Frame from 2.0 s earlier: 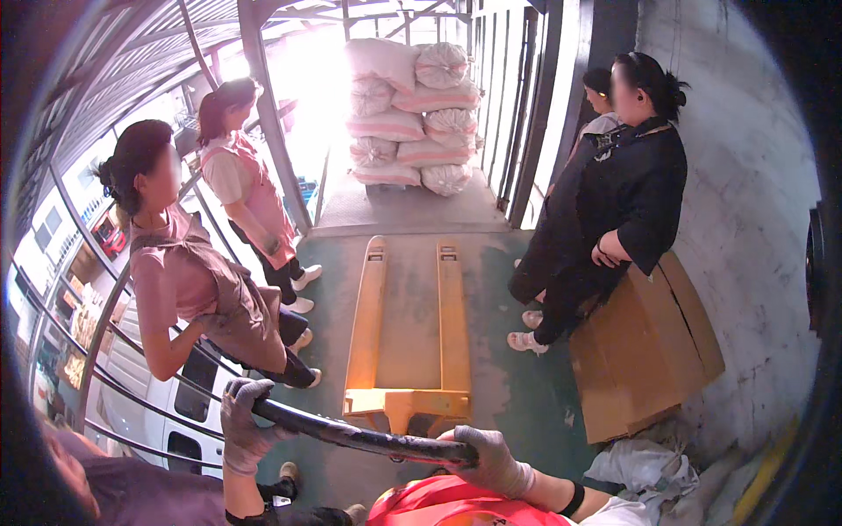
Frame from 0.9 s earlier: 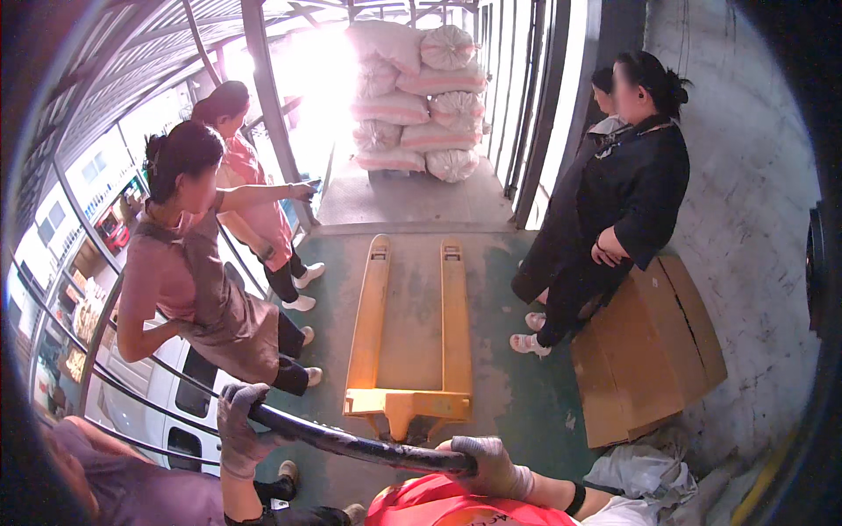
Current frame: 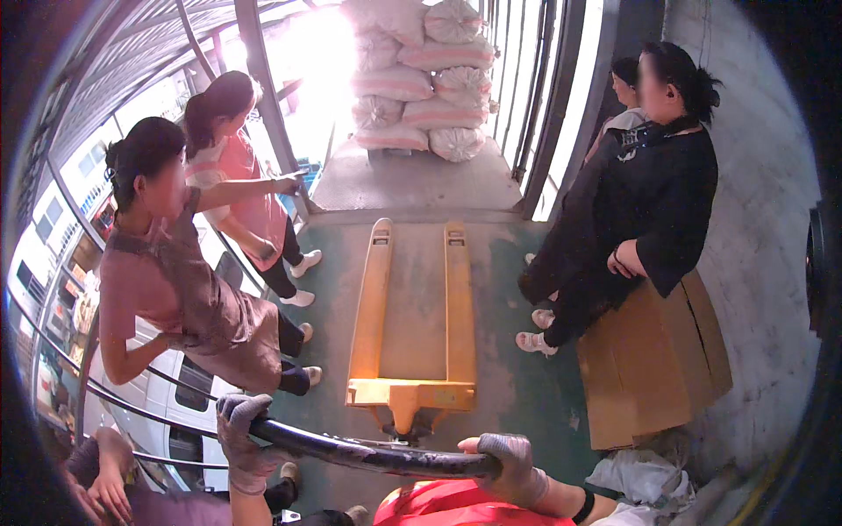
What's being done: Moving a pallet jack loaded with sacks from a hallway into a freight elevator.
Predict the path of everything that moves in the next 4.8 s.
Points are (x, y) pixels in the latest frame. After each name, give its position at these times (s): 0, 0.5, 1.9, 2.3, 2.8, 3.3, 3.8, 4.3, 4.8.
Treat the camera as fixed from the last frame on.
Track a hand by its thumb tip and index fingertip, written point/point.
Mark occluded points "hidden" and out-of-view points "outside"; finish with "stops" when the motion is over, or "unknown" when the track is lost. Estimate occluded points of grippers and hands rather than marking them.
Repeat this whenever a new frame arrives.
yellow pallet jack with black handle: (409, 391) (415, 357) (439, 216) (432, 205) (433, 209) (433, 203) (440, 207) (447, 201) (424, 195)
left hand: (311, 456)/(264, 402) (337, 358)/(301, 326) (389, 210)/(366, 188) (391, 193)/(375, 186) (380, 192)/(373, 196) (382, 187)/(376, 189) (382, 197)/(376, 197) (390, 184)/(381, 186) (403, 182)/(393, 184)
right hand: (461, 464)/(464, 446) (482, 361)/(482, 352) (486, 217)/(486, 214) (499, 218)/(500, 217) (505, 228)/(507, 228) (504, 220)/(507, 222) (510, 227)/(510, 228) (519, 216)/(519, 215) (533, 205)/(536, 207)

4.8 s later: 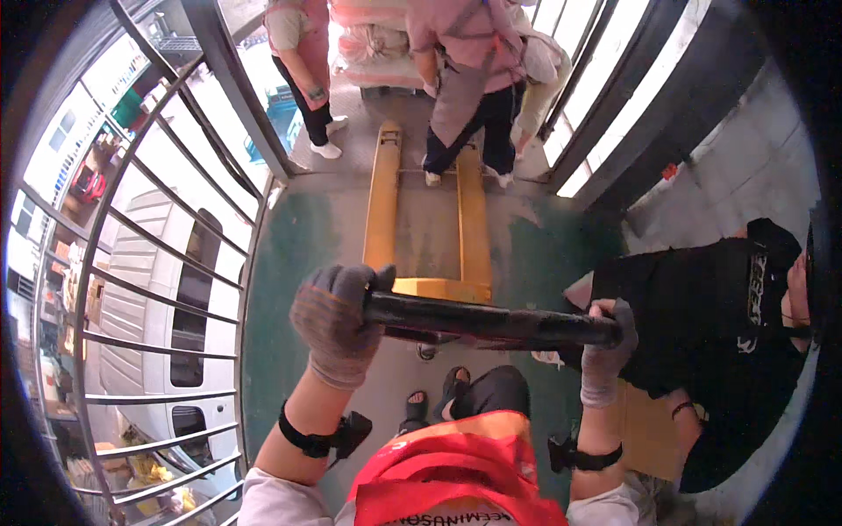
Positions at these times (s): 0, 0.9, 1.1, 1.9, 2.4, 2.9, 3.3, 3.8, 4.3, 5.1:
yellow pallet jack with black handle: (428, 288) (404, 296) (403, 302) (398, 305) (411, 296) (414, 277) (427, 234) (458, 154) (430, 68) outside
left hand: (390, 274)/(372, 284) (408, 321)/(389, 329) (408, 325)/(387, 335) (395, 315)/(374, 325) (368, 303)/(351, 318) (357, 292)/(339, 303) (352, 244)/(336, 254) (368, 90)/(360, 90) outside outside
right hand: (596, 307)/(598, 309) (610, 339)/(610, 341) (608, 343)/(607, 344) (605, 338)/(604, 343) (592, 340)/(593, 341) (585, 330)/(588, 333) (581, 290)/(584, 296) (540, 127)/(551, 136) (498, 15)/(507, 16) outside

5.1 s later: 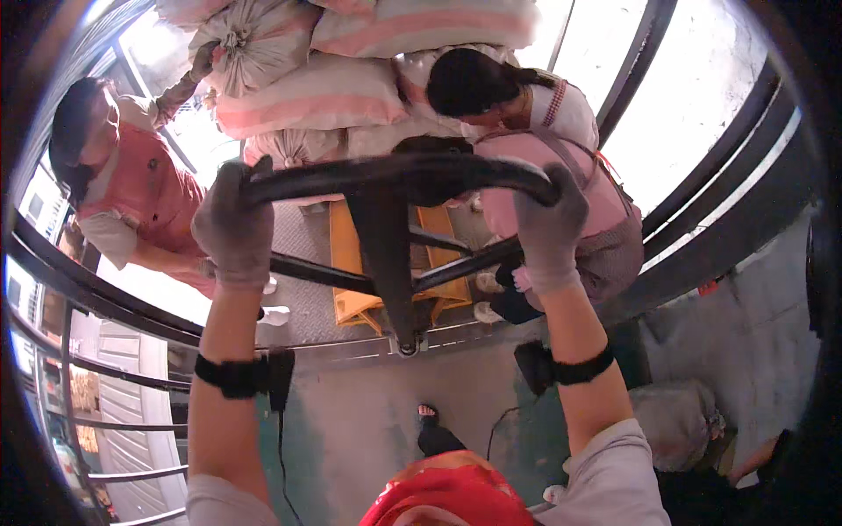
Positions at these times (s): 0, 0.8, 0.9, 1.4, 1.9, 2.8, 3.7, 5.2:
yellow pallet jack with black handle: (400, 292) (415, 296) (414, 302) (407, 334) (416, 312) (451, 305) (448, 283) (486, 267)
left hand: (252, 167)/(250, 160) (279, 188)/(277, 187) (285, 189)/(281, 186) (296, 144)/(283, 158) (295, 100)/(281, 105) (270, 131)/(258, 131) (233, 108)/(224, 101) (244, 78)/(231, 88)
right hand: (527, 170)/(539, 164) (555, 197)/(571, 190) (552, 198)/(570, 189) (576, 167)/(582, 160) (588, 141)/(600, 138) (591, 161)/(591, 150) (579, 121)/(584, 107) (587, 108)/(586, 102)

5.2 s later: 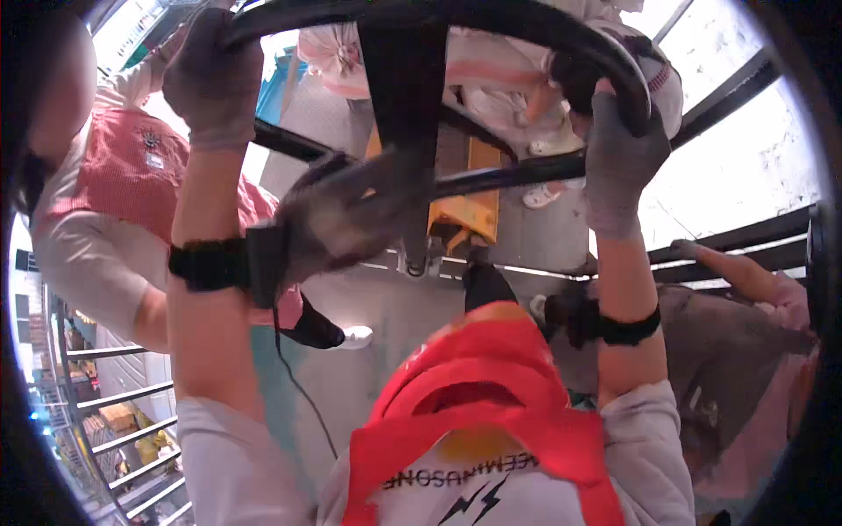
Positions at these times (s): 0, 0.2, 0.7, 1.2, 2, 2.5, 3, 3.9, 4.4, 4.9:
yellow pallet jack with black handle: (428, 208) (434, 233) (440, 228) (445, 201) (442, 303) (421, 367) (427, 314) (400, 357) (392, 353) (408, 396)
left hand: (245, 13)/(236, 20) (271, 47)/(265, 35) (298, 427)/(269, 428) (321, 455)/(299, 457) (345, 471)/(340, 463) (354, 441)/(344, 430) (357, 467)/(355, 458) (357, 467)/(357, 456) (347, 475)/(346, 464) (349, 484)/(346, 474)
right hand: (600, 81)/(605, 76) (614, 114)/(615, 109) (562, 438)/(578, 437) (531, 488)/(542, 469) (439, 491)/(444, 481) (475, 461)/(487, 439) (444, 461)/(449, 451) (431, 468)/(437, 457) (431, 486)/(443, 474) (430, 493)/(436, 483)

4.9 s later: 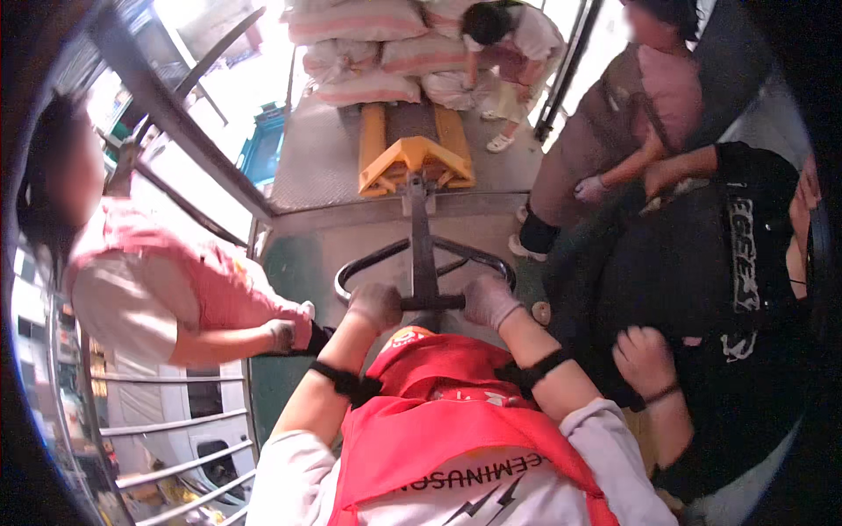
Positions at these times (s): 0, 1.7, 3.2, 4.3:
yellow pallet jack with black handle: (416, 155) (391, 32) (385, 7) (401, 14)
left hand: (391, 306)/(387, 305) (327, 22)/(327, 21) outside (394, 0)/outside
right hand: (472, 304)/(475, 298) (462, 23)/(464, 24) outside (424, 2)/outside

